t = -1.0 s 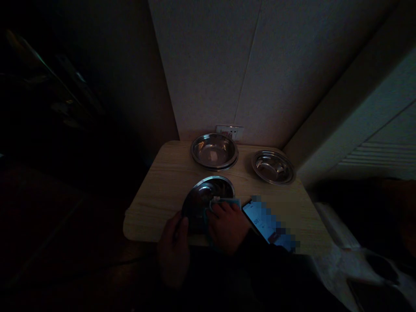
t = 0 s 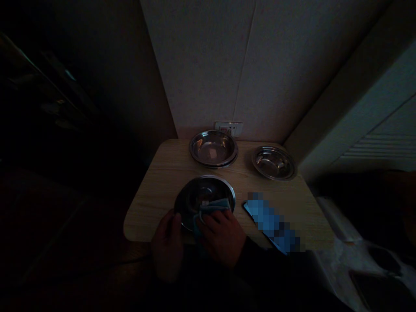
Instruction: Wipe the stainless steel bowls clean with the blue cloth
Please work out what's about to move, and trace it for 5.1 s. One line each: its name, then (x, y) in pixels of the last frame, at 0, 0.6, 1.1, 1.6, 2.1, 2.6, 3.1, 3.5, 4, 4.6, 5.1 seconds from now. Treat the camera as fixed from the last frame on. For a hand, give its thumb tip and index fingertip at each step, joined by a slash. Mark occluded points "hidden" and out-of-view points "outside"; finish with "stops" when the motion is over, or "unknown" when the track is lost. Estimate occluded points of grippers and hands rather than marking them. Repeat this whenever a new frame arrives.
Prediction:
blue cloth: (210, 213) (217, 212) (216, 211) (207, 216) (204, 216) (197, 213) (199, 209) (202, 200) (207, 212) (204, 218) (207, 216)
left hand: (178, 214)/(178, 210) (179, 210)/(178, 207) (182, 206)/(183, 205) (185, 218)/(187, 216) (183, 216)/(186, 216) (185, 218)/(190, 215) (181, 216)/(184, 213) (182, 215)/(184, 212) (181, 214)/(185, 212) (179, 214)/(182, 214) (181, 208)/(185, 210)
right hand: (198, 238)/(195, 223) (208, 232)/(201, 222) (206, 237)/(202, 217) (195, 235)/(193, 214) (190, 234)/(191, 213) (189, 220)/(186, 203) (193, 216)/(186, 212) (194, 208)/(186, 197) (195, 240)/(188, 222) (188, 233)/(183, 220) (192, 240)/(190, 222)

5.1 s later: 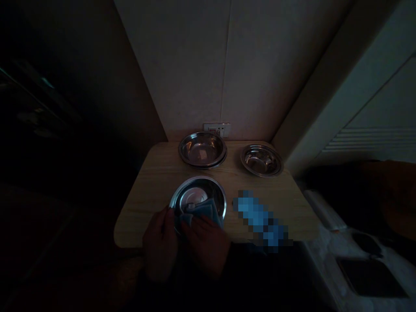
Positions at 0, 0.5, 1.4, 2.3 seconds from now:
blue cloth: (198, 216) (214, 212) (212, 208) (192, 210)
left hand: (171, 210)/(176, 212) (176, 215)/(178, 210) (177, 216)/(178, 217) (176, 219)/(175, 211)
right hand: (184, 241)/(181, 223) (201, 236)/(195, 222) (203, 226)/(195, 218) (184, 221)/(178, 212)

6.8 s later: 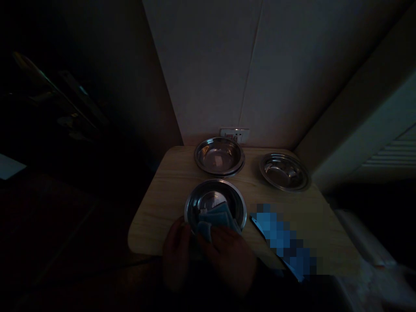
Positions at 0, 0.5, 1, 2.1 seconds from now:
right hand: (205, 242)/(196, 236) (200, 242)/(193, 234) (201, 241)/(195, 234) (207, 251)/(199, 244)

